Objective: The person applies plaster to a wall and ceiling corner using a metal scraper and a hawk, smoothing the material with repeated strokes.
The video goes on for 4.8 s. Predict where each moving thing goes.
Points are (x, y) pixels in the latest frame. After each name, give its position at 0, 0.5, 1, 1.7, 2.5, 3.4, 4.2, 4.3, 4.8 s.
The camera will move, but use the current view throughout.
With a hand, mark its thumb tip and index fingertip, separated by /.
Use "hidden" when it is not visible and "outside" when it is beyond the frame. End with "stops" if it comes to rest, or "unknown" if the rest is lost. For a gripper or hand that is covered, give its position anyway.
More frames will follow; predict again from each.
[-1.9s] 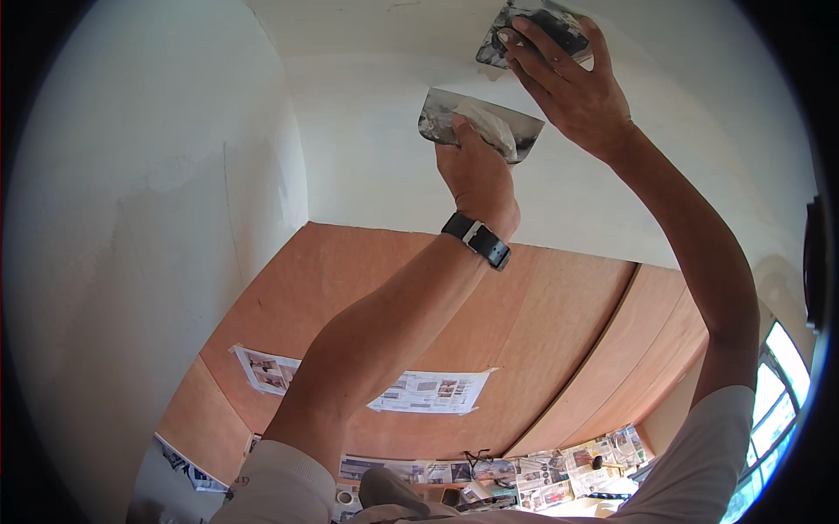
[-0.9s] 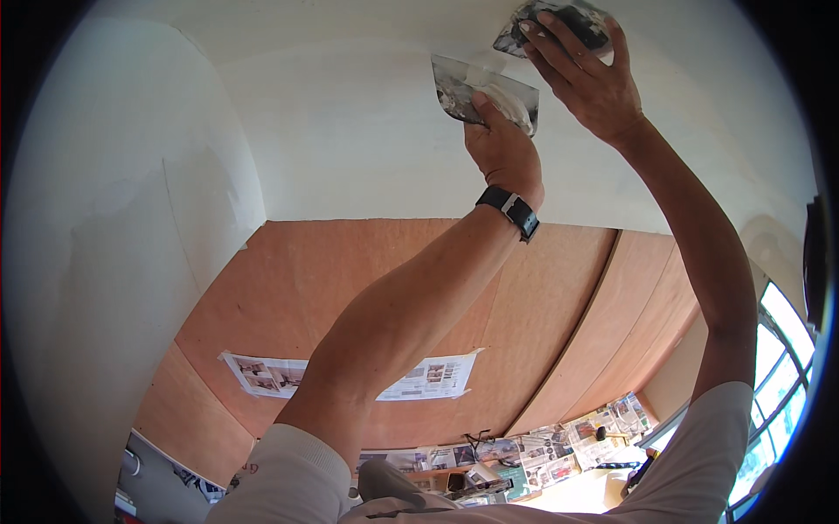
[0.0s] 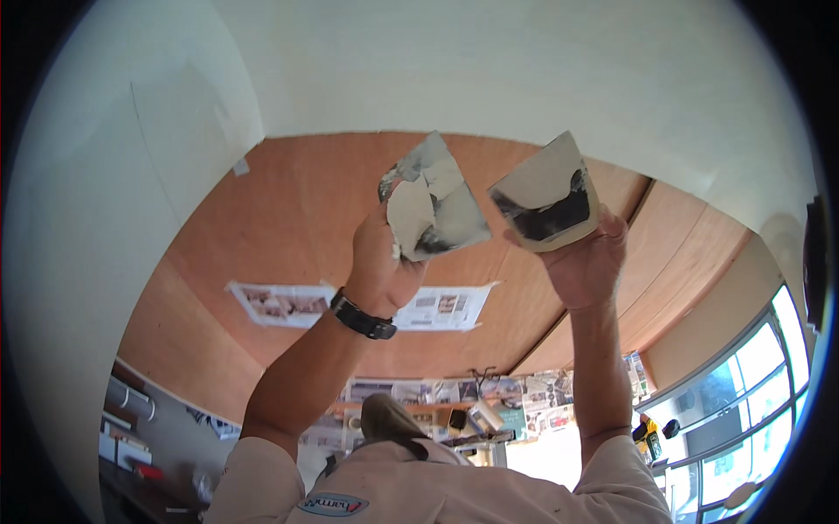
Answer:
metal scraper with a lump of plaster: (431, 200) (359, 310) (350, 328) (296, 360) (259, 398) (282, 387) (256, 395) (257, 395) (264, 393)
dark metal scraper with taped edge: (545, 195) (437, 296) (391, 340) (441, 347) (539, 344) (524, 348) (540, 121) (472, 64) outside
left hand: (389, 191)/(417, 177) (329, 291)/(353, 286) (313, 321)/(330, 308) (264, 363)/(280, 345) (240, 397)/(251, 389) (260, 390)/(270, 374) (241, 393)/(247, 371) stops
right hand: (606, 208)/(560, 177) (496, 281)/(442, 265) (420, 369)/(394, 326) (472, 347)/(446, 333) (579, 351)/(554, 326) (565, 349)/(535, 326) (519, 213)/(533, 118) (448, 159)/(441, 96) (285, 16)/(277, 0)

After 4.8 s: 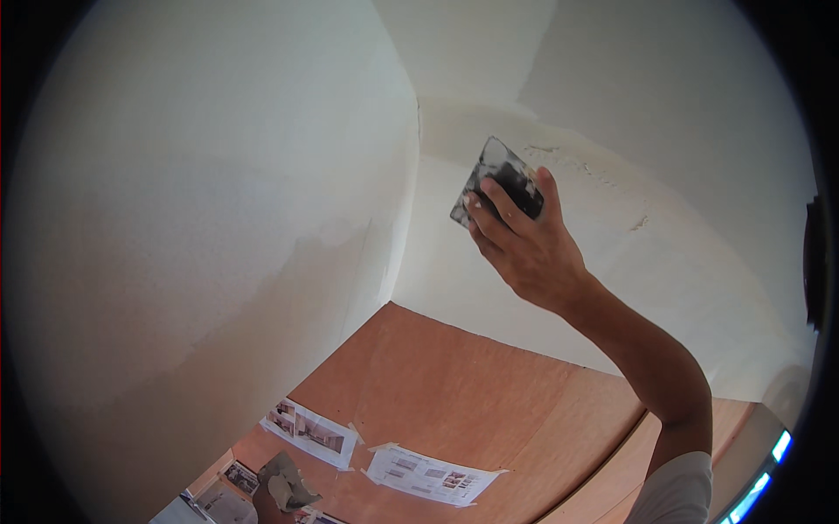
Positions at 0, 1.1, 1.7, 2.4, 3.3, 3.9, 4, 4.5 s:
metal scraper with a lump of plaster: (286, 483) (279, 487) (280, 484) (275, 485) (290, 477) (292, 475) (292, 478) (302, 474)
dark metal scraper with taped edge: (499, 189) (457, 133) (457, 133) (507, 156) (641, 227) (677, 279) (668, 295) (552, 223)
left hand: (268, 473)/(279, 460) (262, 474)/(278, 462) (265, 482)/(271, 467) (264, 484)/(269, 470) (276, 468)/(285, 456) (280, 466)/(291, 454) (279, 468)/(292, 456) (286, 468)/(293, 456)
right hand: (488, 247)/(484, 230) (466, 179)/(456, 165) (466, 183)/(461, 169) (511, 209)/(503, 190) (624, 264)/(627, 247) (659, 301)/(658, 292) (650, 312)/(650, 306) (540, 267)/(534, 251)

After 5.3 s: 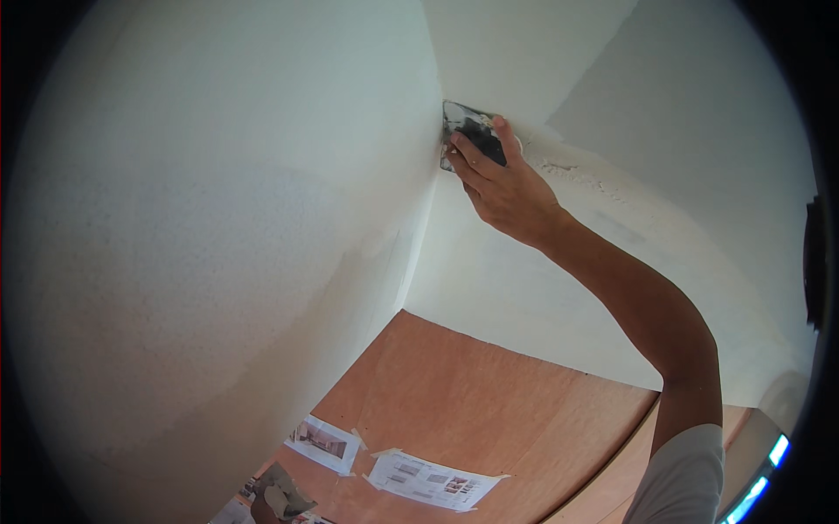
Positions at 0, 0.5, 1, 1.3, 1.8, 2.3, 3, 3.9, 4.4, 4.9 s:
metal scraper with a lump of plaster: (281, 493) (277, 494) (279, 492) (285, 483) (309, 474) (307, 479) (319, 471) (311, 490) stops
dark metal scraper with taped edge: (477, 139) (483, 144) (580, 184) (641, 223) (701, 273) (660, 385) (517, 470) (589, 329) (451, 323) (460, 456)
left hand: (268, 491)/(273, 475) (266, 489)/(271, 475) (271, 492)/(273, 477) (282, 489)/(280, 472) (299, 488)/(295, 468) (307, 491)/(304, 472) (315, 487)/(311, 467) (294, 483)/(304, 477) (273, 480)/(284, 472) (288, 484)/(299, 475)
right hand: (485, 186)/(476, 170) (498, 196)/(486, 176) (576, 230)/(571, 205) (626, 258)/(628, 238) (685, 295)/(685, 283) (636, 404)/(654, 383) (554, 472)/(519, 453) (536, 476)/(516, 436) (437, 466)/(428, 415) (494, 463)/(458, 438)

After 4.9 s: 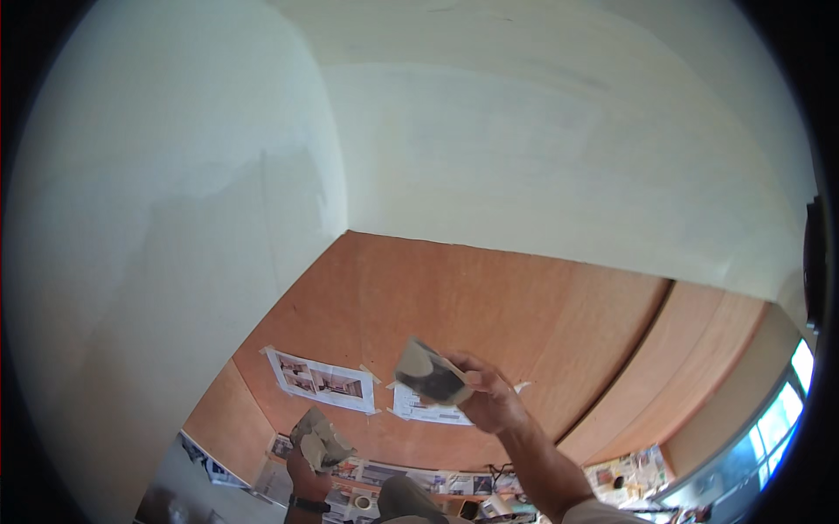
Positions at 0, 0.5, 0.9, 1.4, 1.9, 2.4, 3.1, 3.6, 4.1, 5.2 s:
metal scraper with a lump of plaster: (320, 441) (341, 432) (327, 437) (325, 430) (347, 428) (372, 419) (359, 419) (335, 409) (320, 429) (315, 444)
dark metal scraper with taped edge: (433, 373) (456, 394) (444, 397) (435, 414) (468, 402) (449, 420) (428, 436) (435, 435) (501, 269) (399, 124)
left hand: (300, 437)/(310, 425) (311, 427)/(327, 415) (334, 454)/(318, 427) (345, 460)/(324, 425) (314, 419)/(332, 408) (339, 410)/(357, 400) (341, 401)/(354, 398) (308, 396)/(323, 391) (300, 418)/(310, 408) (324, 454)/(313, 431)
right hand: (470, 378)/(430, 353) (511, 383)/(453, 366) (498, 391)/(442, 376) (485, 402)/(435, 392) (526, 388)/(469, 376) (498, 442)/(462, 405) (453, 475)/(428, 458) (477, 430)/(435, 421) (505, 338)/(494, 282) (420, 176)/(403, 123)

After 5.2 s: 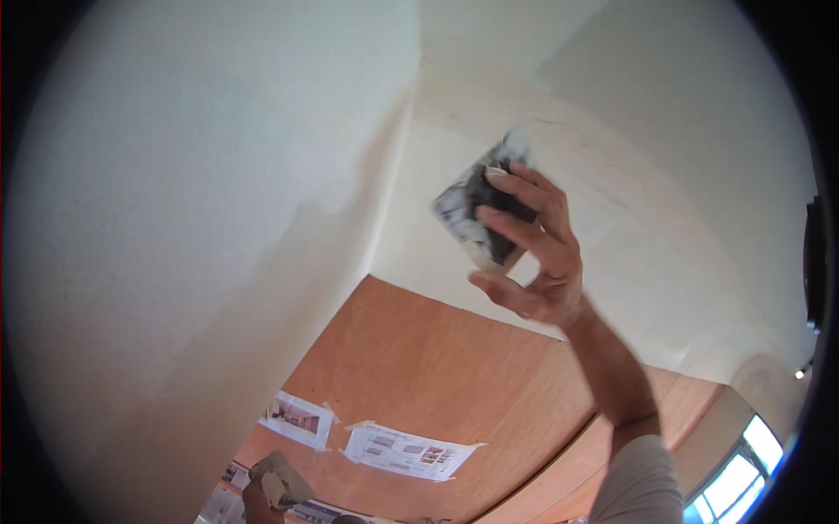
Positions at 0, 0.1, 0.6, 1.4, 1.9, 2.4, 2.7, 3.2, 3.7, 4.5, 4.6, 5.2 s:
metal scraper with a lump of plaster: (279, 481) (279, 482) (285, 486) (290, 472) (281, 475) (287, 475) (287, 478) (306, 467) (309, 460) (311, 466) (330, 463) (332, 432)
dark metal scraper with taped edge: (489, 206) (533, 223) (545, 248) (463, 99) (450, 86) (473, 90) (567, 128) (663, 208) (703, 282) (576, 331) (576, 332) (450, 411)
left hand: (288, 493)/(278, 467) (290, 496)/(274, 467) (301, 498)/(274, 468) (269, 465)/(282, 451) (282, 482)/(274, 460) (301, 487)/(276, 454) (304, 493)/(277, 460) (318, 485)/(302, 454) (314, 483)/(302, 457) (291, 454)/(305, 446) (308, 450)/(321, 439) (302, 416)/(319, 412)
right hand: (493, 261)/(495, 207) (575, 270)/(545, 202) (617, 293)/(567, 224) (466, 160)/(460, 141) (461, 137)/(457, 124) (486, 149)/(479, 130) (565, 180)/(559, 153) (645, 230)/(647, 211) (686, 296)/(688, 285) (545, 368)/(557, 344) (543, 373)/(558, 343) (494, 435)/(453, 394)

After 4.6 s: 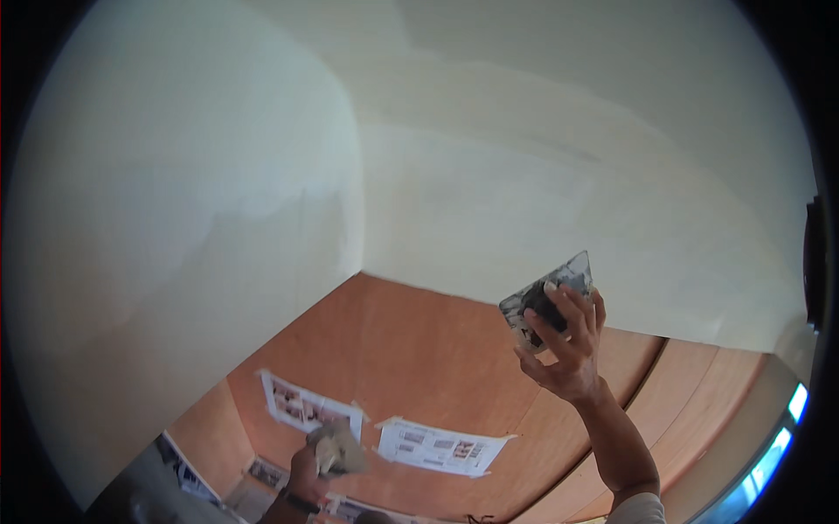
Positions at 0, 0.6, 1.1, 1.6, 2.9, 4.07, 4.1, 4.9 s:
metal scraper with a lump of plaster: (337, 449) (323, 414) (338, 415) (310, 411) (306, 424) (314, 420) (315, 422) (289, 442)
dark metal scraper with taped edge: (548, 303) (408, 386) (361, 434) (402, 433) (625, 148) (744, 279) (743, 284) (449, 154)
left hand: (316, 437)/(329, 428) (295, 398)/(313, 396) (325, 395)/(341, 400) (293, 396)/(309, 390) (288, 406)/(301, 401) (298, 405)/(309, 401) (300, 405)/(312, 401) (274, 437)/(284, 429)
right hand: (519, 349)/(525, 315) (446, 410)/(414, 371) (384, 476)/(359, 454) (428, 455)/(401, 430) (610, 191)/(605, 165) (723, 285)/(726, 267) (722, 293)/(726, 276) (449, 207)/(438, 188)

